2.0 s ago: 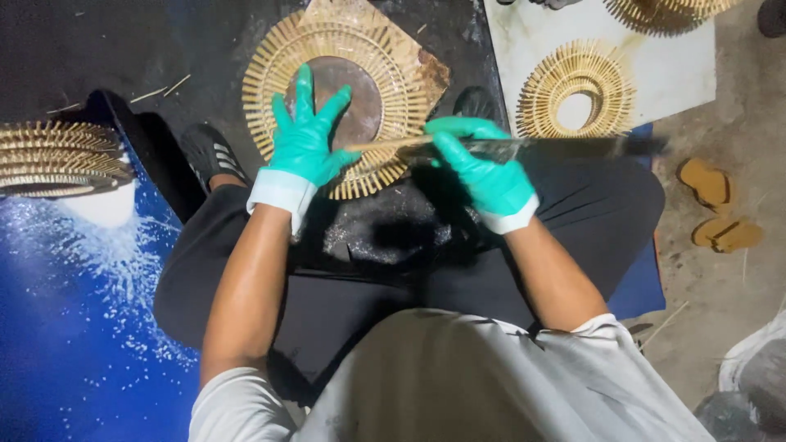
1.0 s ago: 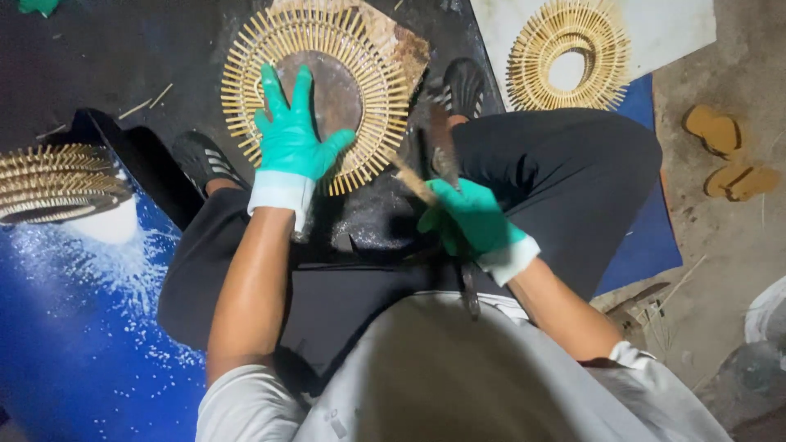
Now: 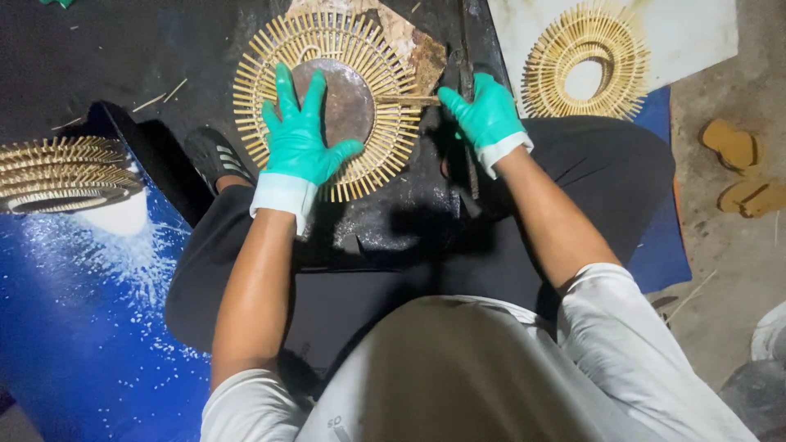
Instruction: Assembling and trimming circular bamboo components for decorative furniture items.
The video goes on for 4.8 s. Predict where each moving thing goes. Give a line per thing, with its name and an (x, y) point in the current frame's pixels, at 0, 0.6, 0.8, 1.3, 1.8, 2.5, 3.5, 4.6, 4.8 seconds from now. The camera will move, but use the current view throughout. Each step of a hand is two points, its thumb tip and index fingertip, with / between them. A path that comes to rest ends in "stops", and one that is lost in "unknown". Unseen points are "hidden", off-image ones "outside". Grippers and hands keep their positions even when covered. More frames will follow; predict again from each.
spoked bamboo ring with round center disc: (328, 106) (324, 101) (321, 106) (321, 104) (323, 104) (320, 102) (315, 89) (318, 96) (320, 96)
long dark knife: (468, 104) (469, 97) (473, 109) (453, 200) (461, 206) (455, 213) (461, 85) (529, 90) (528, 84)
thin bamboo stick: (430, 101) (433, 93) (436, 120) (420, 195) (428, 193) (420, 201) (423, 79) (399, 118) (405, 116)
right hand: (440, 91)/(463, 87) (441, 86)/(468, 76) (461, 105)/(448, 115) (441, 180)/(416, 193) (446, 178)/(424, 194) (443, 186)/(423, 206) (432, 74)/(453, 65) (419, 104)/(418, 92) (421, 102)/(420, 90)

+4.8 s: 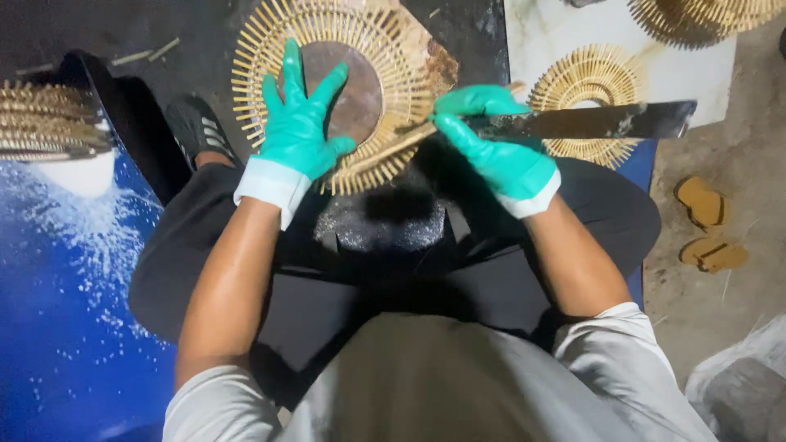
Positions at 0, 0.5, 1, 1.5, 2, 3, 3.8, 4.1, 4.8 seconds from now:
long dark knife: (553, 125) (549, 126) (564, 129) (554, 101) (486, 81) (507, 121) (472, 89) (488, 102) (540, 114)
thin bamboo stick: (424, 133) (421, 141) (431, 135) (441, 128) (441, 97) (464, 120) (448, 101) (449, 94) (431, 109)
left hand: (353, 150)/(342, 68) (344, 153)/(353, 84) (350, 158)/(341, 79) (348, 162)/(343, 82) (358, 160)/(335, 75) (349, 159)/(340, 75) (356, 159)/(334, 73) (350, 151)/(341, 72) (347, 152)/(348, 82)
right hand: (442, 122)/(444, 110) (440, 132)/(437, 120) (449, 128)/(448, 114) (460, 129)/(465, 105) (457, 88)/(483, 82) (499, 103)/(482, 98) (447, 104)/(483, 82) (456, 104)/(483, 89) (446, 114)/(455, 92)

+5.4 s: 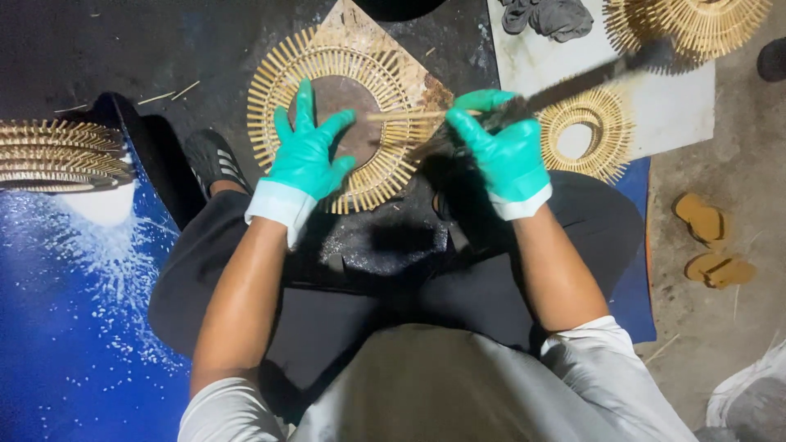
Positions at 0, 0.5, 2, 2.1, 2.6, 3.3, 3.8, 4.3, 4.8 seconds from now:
long dark knife: (540, 101) (480, 105) (491, 103) (489, 102) (475, 108) (477, 112) (528, 95) (537, 101) (523, 65)
thin bamboo stick: (440, 114) (439, 120) (446, 117) (444, 116) (434, 129) (438, 130) (426, 112) (431, 108) (472, 58)
left hand: (346, 169)/(354, 118) (360, 171)/(343, 97) (345, 183)/(344, 118) (356, 181)/(335, 114) (354, 179)/(341, 107) (352, 179)/(343, 106) (352, 172)/(335, 100) (350, 172)/(342, 110) (350, 161)/(324, 92)
right hand: (451, 120)/(457, 105) (451, 117)/(475, 107) (460, 117)/(478, 106) (459, 113)/(478, 101) (446, 125)/(478, 113) (448, 124)/(480, 115) (445, 110)/(449, 98) (446, 109)/(452, 96) (496, 61)/(511, 72)

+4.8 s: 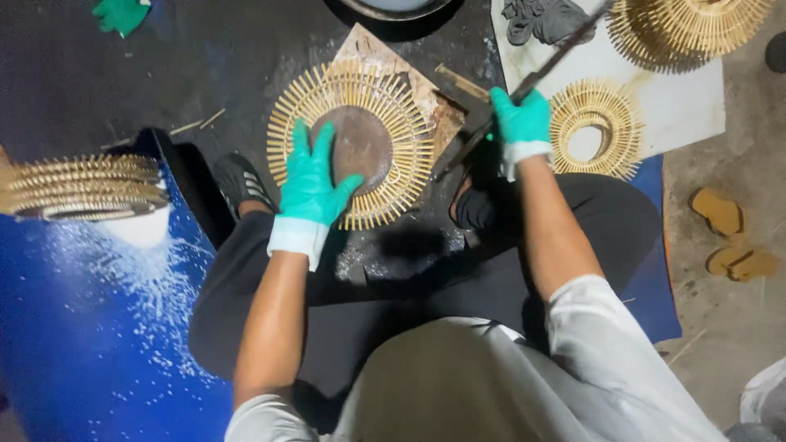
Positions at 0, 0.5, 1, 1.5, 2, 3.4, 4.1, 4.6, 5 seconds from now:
spoked bamboo ring with round center disc: (351, 145) (368, 156) (359, 171) (357, 168) (358, 165) (496, 173) (374, 185) (370, 178) (365, 173)
long dark knife: (522, 92) (449, 130) (440, 134) (430, 139) (434, 147) (438, 124) (437, 137) (440, 133) (437, 146)
thin bamboo stick: (473, 88) (463, 108) (427, 94) hidden hidden hidden (459, 158) (450, 129) (452, 122)
left hand: (361, 191)/(335, 130) (359, 178)/(306, 130) (367, 179)/(313, 123) (367, 173)/(308, 127) (366, 172)/(300, 131) (482, 196)/(469, 159) (382, 194)/(375, 173) (401, 211)/(376, 142) (397, 199)/(374, 139)
right hand: (495, 90)/(510, 98) (459, 129)/(463, 124) (370, 114)/(390, 113) (380, 105)/(405, 108) (415, 89)/(435, 98) (486, 139)/(478, 152) (448, 187)/(462, 184) (458, 169)/(460, 164) (448, 174)/(453, 169)

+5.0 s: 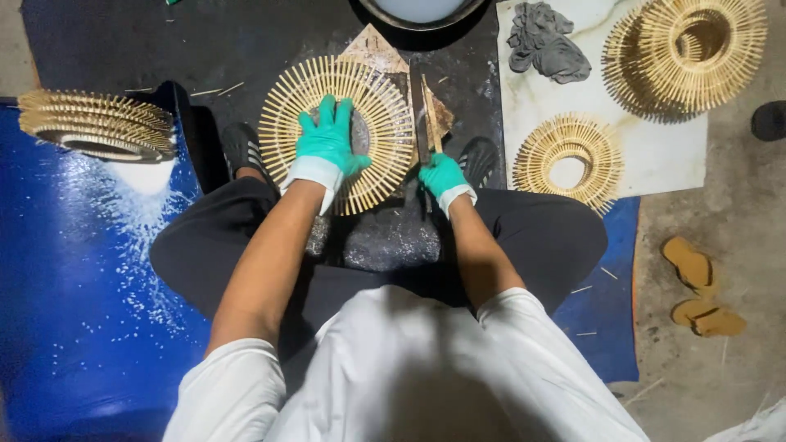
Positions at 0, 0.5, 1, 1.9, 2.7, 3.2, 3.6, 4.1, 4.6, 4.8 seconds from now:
spoked bamboo ring with round center disc: (338, 134) (337, 130) (348, 121) (343, 120) (345, 118) (347, 124) (344, 122) (348, 125) stops
long dark knife: (416, 141) (440, 150) (553, 158) (447, 214) (445, 204) (446, 213) (445, 202) (448, 209) stops
left hand: (364, 164)/(352, 104) (367, 164)/(329, 101) (377, 158)/(359, 95) (377, 153)/(371, 90) (373, 162)/(377, 96) (377, 152)/(373, 98) (377, 160)/(374, 91) (381, 158)/(382, 99) (381, 164)/(377, 90) (388, 159)/(383, 96)
right hand: (422, 168)/(428, 166) (424, 147)/(423, 143) (561, 167)/(572, 122) (451, 190)/(451, 175) (440, 186)/(442, 170) (445, 184)/(441, 178) (443, 183)/(443, 172) stops

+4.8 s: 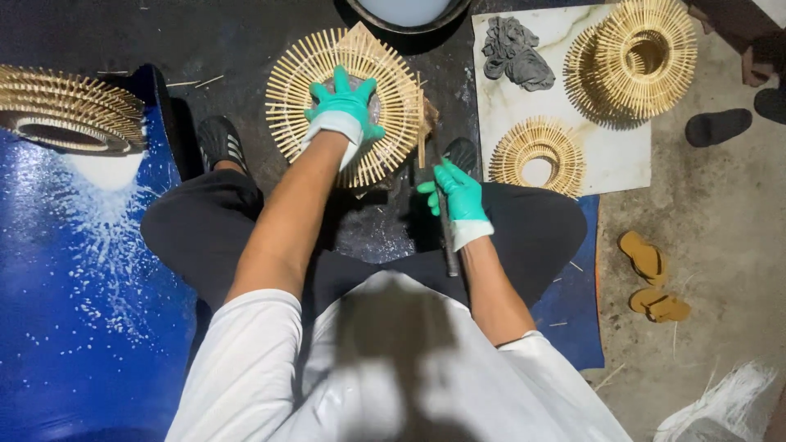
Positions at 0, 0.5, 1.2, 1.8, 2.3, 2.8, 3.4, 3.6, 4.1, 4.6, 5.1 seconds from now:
left hand: (381, 142)/(376, 82) (377, 142)/(380, 87) (378, 144)/(376, 85) (373, 149)/(370, 80) (377, 146)/(375, 88) (372, 151)/(366, 78) (373, 151)/(365, 81) (370, 153)/(358, 79) (368, 153)/(367, 87) (361, 155)/(366, 89) (363, 142)/(324, 96)

